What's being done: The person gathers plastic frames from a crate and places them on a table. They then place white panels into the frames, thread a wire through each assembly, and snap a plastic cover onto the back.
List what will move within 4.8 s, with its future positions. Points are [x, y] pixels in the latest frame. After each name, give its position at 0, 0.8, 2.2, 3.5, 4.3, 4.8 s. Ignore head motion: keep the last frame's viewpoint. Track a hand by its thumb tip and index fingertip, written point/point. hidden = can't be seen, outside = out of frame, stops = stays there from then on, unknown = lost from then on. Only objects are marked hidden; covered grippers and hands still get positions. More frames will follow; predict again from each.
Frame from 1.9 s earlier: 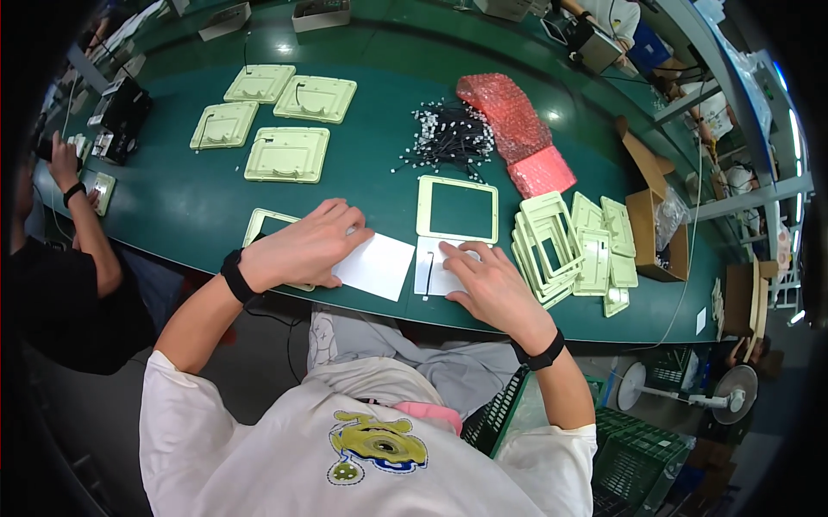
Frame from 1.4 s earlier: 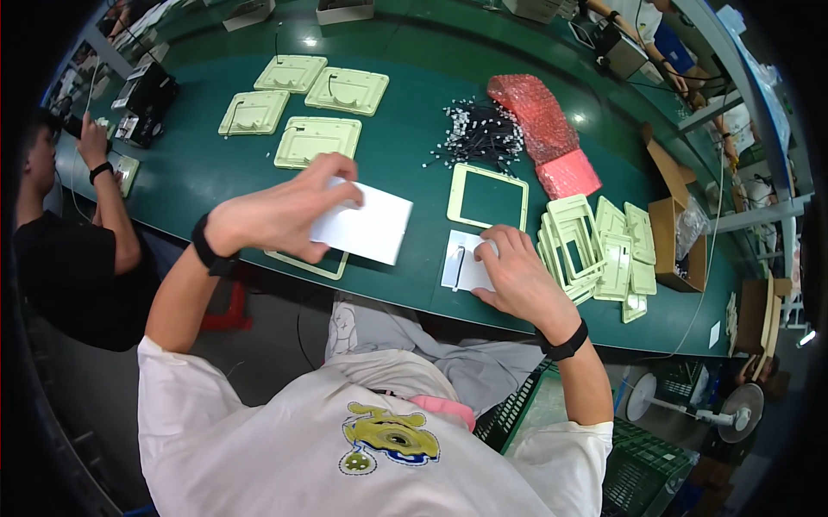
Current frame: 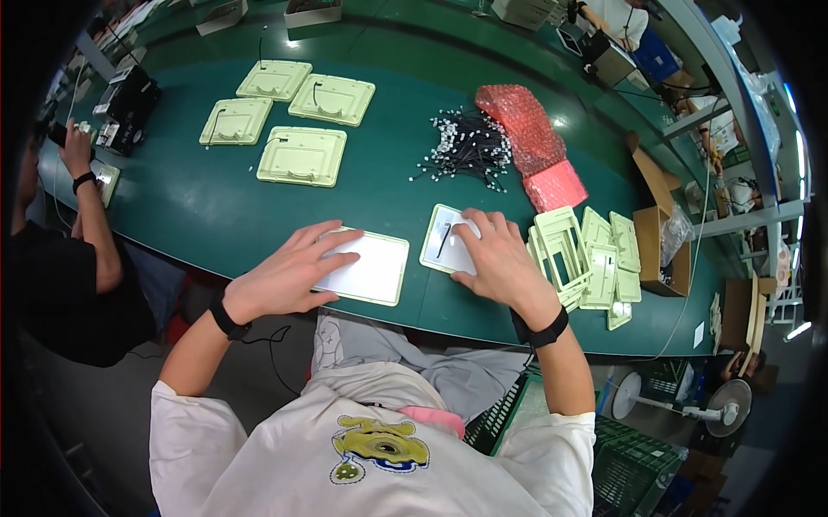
pale green plastic frame: [462, 242] [472, 266] stops
white panel with attached black wire: [461, 242] [459, 262] [464, 267] [465, 274] [468, 273] [471, 269]
left hand: [330, 300]/[354, 258] [424, 281]/[445, 238] [420, 259]/[451, 245] [417, 299]/[446, 264] [422, 289]/[442, 263] [423, 280]/[448, 241]
right hand: [461, 274]/[460, 230] [458, 305]/[466, 264] [474, 308]/[489, 266] [466, 317]/[478, 275] [589, 261]/[612, 249] [579, 259]/[614, 241]

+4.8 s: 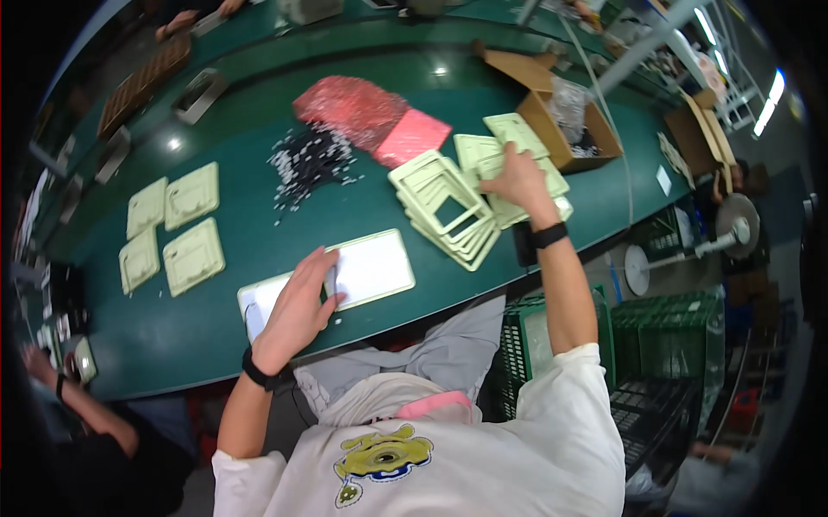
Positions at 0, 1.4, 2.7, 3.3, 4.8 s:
pale green back cover: [507, 189] [220, 344] [237, 337] stops
left hand: [338, 298]/[336, 254] [257, 304]/[258, 288] [273, 346]/[254, 281] [270, 343]/[259, 286] [262, 348]/[250, 293]
right hand: [483, 188]/[510, 151] [284, 343]/[218, 289] [295, 333]/[245, 275] [329, 324]/[277, 276] [332, 320]/[294, 269]

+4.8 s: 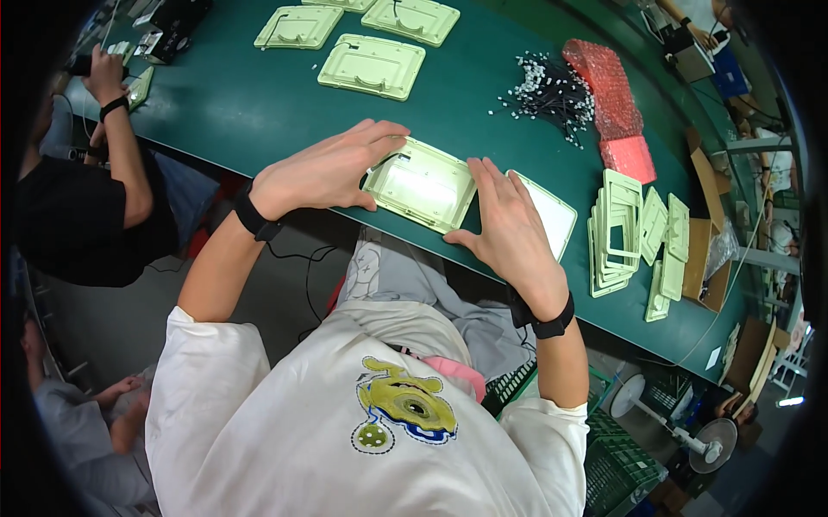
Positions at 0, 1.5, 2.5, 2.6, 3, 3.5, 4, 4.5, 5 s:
pale green back cover: [420, 185] [183, 61] [183, 61] [183, 61] [183, 61] [183, 61] hidden hidden hidden
pale green back cover: [678, 226] [675, 224] [583, 232] [564, 245] [558, 226] [536, 227] [525, 223] [524, 231] [525, 230]
open cardboard box: [708, 261] [708, 261] [708, 261] [708, 261] [708, 261] [708, 261] [708, 261] [699, 265] [695, 310]
left hand: [367, 203]/[405, 145] [452, 249]/[502, 185] [488, 209]/[514, 193] [496, 204]/[519, 197] [498, 203]/[522, 193] [464, 197]/[495, 173] [461, 238]/[513, 195] stops
right hand: [459, 235]/[475, 163] [664, 235]/[681, 238] [578, 281]/[590, 281] [560, 293]/[569, 294] [550, 274]/[559, 275] [534, 270]/[542, 270] [563, 269]/[577, 250] [678, 286]/[681, 295] [678, 320]/[679, 330]

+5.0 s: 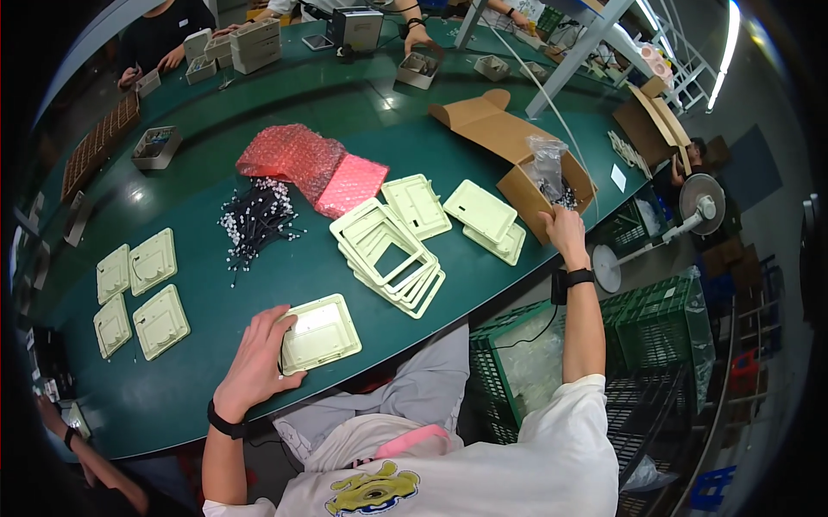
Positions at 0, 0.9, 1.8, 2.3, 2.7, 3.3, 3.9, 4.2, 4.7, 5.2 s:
pale green back cover: [318, 333] [307, 339] [312, 336] [318, 329] [256, 390] [135, 396] stops
pink bubble wrap packaging: [310, 165] [310, 165] [310, 165] [310, 165] [310, 165] [310, 165] [297, 164] [313, 164] [325, 165] [335, 166]
white panel: hidden hidden hidden hidden hidden hidden hidden hidden [345, 157] [366, 158]
left hand: [299, 377]/[292, 320] [295, 378]/[281, 312] [301, 373]/[291, 318] [307, 364]/[301, 324] [255, 422]/[244, 379] [150, 443]/[132, 397] [295, 185]/[298, 172] [311, 192]/[319, 181] [322, 147]/[323, 146] [330, 144]/[336, 141]
right hand: [541, 213]/[553, 216] [344, 366]/[330, 328] [354, 356]/[322, 301] [352, 353]/[317, 295] [289, 408]/[257, 372] [418, 239]/[425, 221] [307, 194]/[337, 156] [327, 185]/[360, 154] [381, 155]/[392, 142] [353, 139]/[356, 142]

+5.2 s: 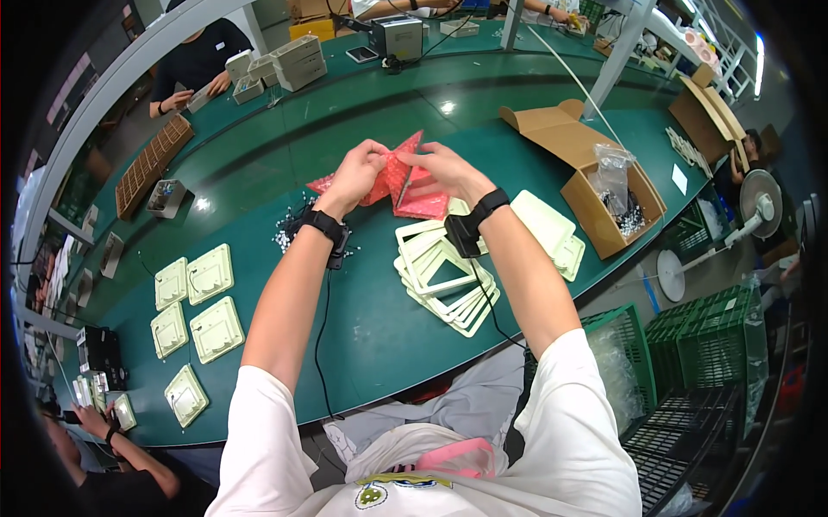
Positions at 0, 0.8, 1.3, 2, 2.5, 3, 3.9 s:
pink bubble wrap packaging: [389, 180] [375, 173] [363, 173] stops
white panel: [420, 171] [456, 174] [353, 364] [306, 373] [305, 383] stops
white panel: hidden [488, 174] [416, 343] [389, 345] [390, 338] stops
black wire with white connectors: hidden hidden hidden hidden [305, 276] [279, 288] [245, 359]
left hand: [382, 158]/[388, 154] [363, 164]/[364, 155] [343, 401]/[338, 342] [305, 404]/[299, 366] [299, 289]/[292, 287] [281, 304]/[280, 303] [264, 370]/[263, 369]
right hand: [404, 153]/[409, 155] [475, 162]/[475, 165] [381, 336]/[386, 322] [333, 355]/[344, 337] [352, 339]/[351, 314] [332, 277]/[324, 275] [304, 257]/[302, 255]

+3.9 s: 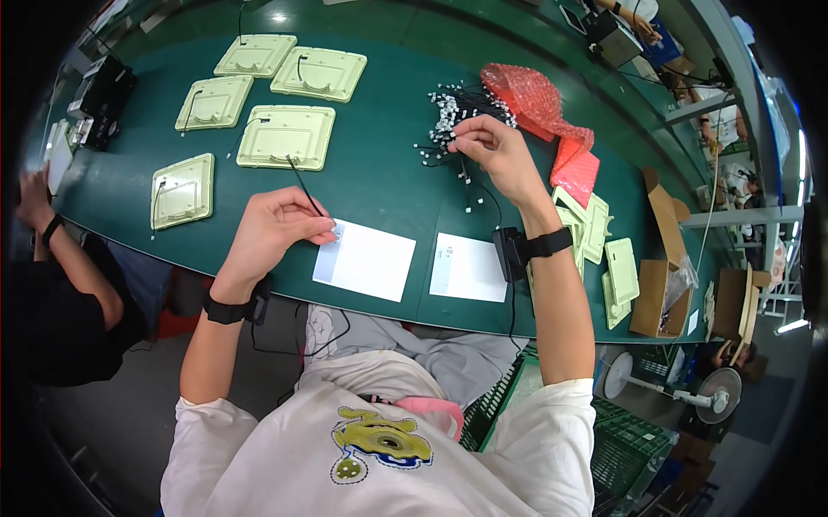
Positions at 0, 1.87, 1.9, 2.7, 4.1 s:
black wire with white connectors: [308, 193] [338, 221] [340, 221] [347, 227] [382, 229]
black wire with white connectors: [462, 160] [456, 133] [464, 134] [454, 248] hidden
left hand: [325, 220]/[322, 217] [333, 241]/[333, 234] [333, 241]/[333, 234] [336, 239]/[335, 231] [338, 232]/[345, 230]
right hand: [459, 139]/[454, 134] [464, 123]/[460, 121] [466, 122]/[462, 120] [464, 248]/[463, 244] [472, 243]/[477, 241]

